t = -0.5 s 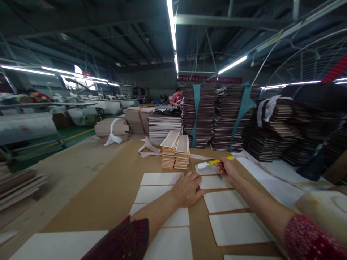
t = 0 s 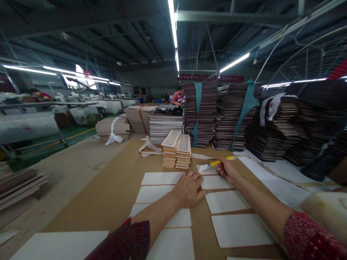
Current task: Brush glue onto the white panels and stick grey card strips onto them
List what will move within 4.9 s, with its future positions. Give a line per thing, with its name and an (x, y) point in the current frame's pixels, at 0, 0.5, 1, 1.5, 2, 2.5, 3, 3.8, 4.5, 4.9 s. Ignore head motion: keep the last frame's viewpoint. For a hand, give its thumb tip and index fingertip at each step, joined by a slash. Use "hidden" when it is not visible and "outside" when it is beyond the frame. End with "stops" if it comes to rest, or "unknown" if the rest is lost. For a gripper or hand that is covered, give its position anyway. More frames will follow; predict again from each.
yellow-handled glue brush: (215, 163) (224, 162) (239, 162) (246, 160) (248, 159) (245, 161) (245, 159) (231, 163) (219, 171) (231, 170)
left hand: (208, 193)/(205, 182) (207, 193)/(205, 183) (207, 192)/(205, 182) (206, 191)/(205, 182) (206, 191)/(205, 182) (200, 187)/(199, 188) (200, 188)/(200, 188) (200, 187)/(199, 189) stops
right hand: (218, 156)/(217, 160) (227, 154)/(226, 158) (241, 155)/(240, 158) (247, 154)/(247, 158) (248, 153)/(247, 158) (246, 154)/(245, 159) (245, 153)/(244, 159) (233, 156)/(232, 162) (220, 162)/(219, 169) (231, 162)/(231, 168)

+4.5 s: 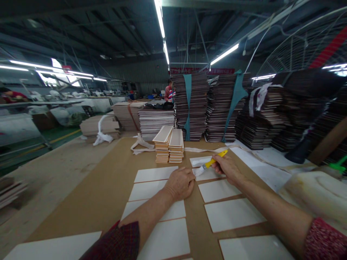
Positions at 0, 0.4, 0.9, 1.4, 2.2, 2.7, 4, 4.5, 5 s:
yellow-handled glue brush: (211, 162) (223, 161) (239, 159) (242, 156) (224, 177) (225, 176) (266, 168) (244, 196) (237, 199)
left hand: (192, 181)/(193, 184) (193, 181)/(193, 184) (192, 180)/(193, 184) (195, 179)/(193, 182) (200, 209)/(207, 205) (201, 210)/(208, 207) (206, 212)/(209, 213) outside/(219, 239) (214, 258)/(219, 242)
right hand: (212, 154)/(212, 161) (222, 153)/(223, 158) (237, 152)/(240, 157) (241, 148)/(243, 155) (224, 166)/(225, 174) (224, 165)/(225, 172) (266, 159)/(266, 167) (243, 183)/(245, 194) (234, 186)/(236, 197)

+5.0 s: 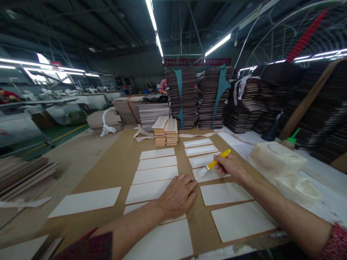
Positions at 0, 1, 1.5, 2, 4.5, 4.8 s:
yellow-handled glue brush: (214, 163) (244, 157) (237, 167) (227, 182) hidden (276, 192)
left hand: (195, 195)/(199, 187) (194, 194)/(198, 188) (202, 208)/(209, 206) (203, 217)/(207, 214) (192, 217)/(195, 220) (205, 252)/(211, 250)
right hand: (212, 156)/(214, 162) (241, 149)/(248, 159) (238, 159)/(241, 168) (228, 173)/(230, 185) unknown

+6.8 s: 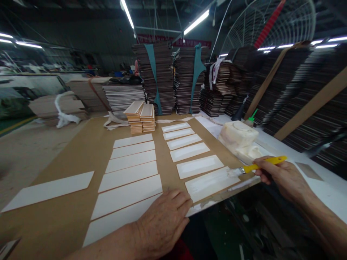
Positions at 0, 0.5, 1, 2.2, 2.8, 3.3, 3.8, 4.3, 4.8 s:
yellow-handled glue brush: (254, 167) (223, 157) (187, 147) (129, 136) (140, 134) (154, 131) (155, 128) (134, 140) (128, 145)
left hand: (187, 220)/(196, 211) (190, 235)/(194, 215) (106, 185)/(116, 182) (106, 160)/(117, 153) (105, 160)/(117, 154) (104, 160)/(117, 154) (106, 160)/(118, 154) (101, 164)/(111, 161) (99, 173)/(114, 166)

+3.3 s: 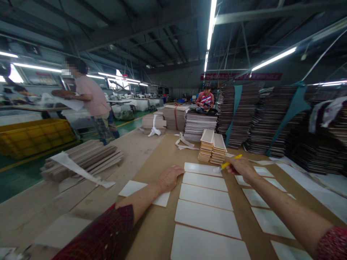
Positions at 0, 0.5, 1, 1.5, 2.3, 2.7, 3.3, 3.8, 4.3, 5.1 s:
yellow-handled glue brush: (227, 164) (231, 162) (209, 169) (202, 172) (232, 176) (239, 175) (207, 182) (205, 185) (227, 188) (246, 188)
left hand: (176, 177)/(186, 174) (177, 177)/(187, 174) (176, 180)/(183, 181) (174, 190)/(185, 188) (177, 187)/(185, 187) (178, 187)/(185, 187) (169, 208)/(182, 207) stops
right hand: (224, 157)/(226, 162) (229, 155)/(230, 160) (209, 162)/(209, 168) (200, 165)/(201, 171) (229, 168)/(231, 174) (236, 166)/(237, 171) (207, 175)/(206, 179) (202, 176)/(203, 184) (223, 180)/(225, 186) (245, 183)/(242, 184)

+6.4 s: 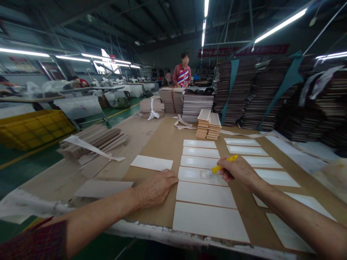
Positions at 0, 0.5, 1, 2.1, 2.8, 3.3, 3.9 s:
yellow-handled glue brush: (219, 168) (238, 170) (236, 166) (216, 188) (248, 193) (252, 194) (258, 196)
left hand: (170, 187)/(180, 186) (171, 185)/(180, 186) (169, 186)/(179, 186) (168, 211)/(181, 208) (168, 211)/(180, 212) unknown
right hand: (218, 163)/(218, 166) (237, 165)/(238, 168) (235, 162)/(235, 164) (215, 181)/(215, 186) (245, 186)/(250, 196) unknown

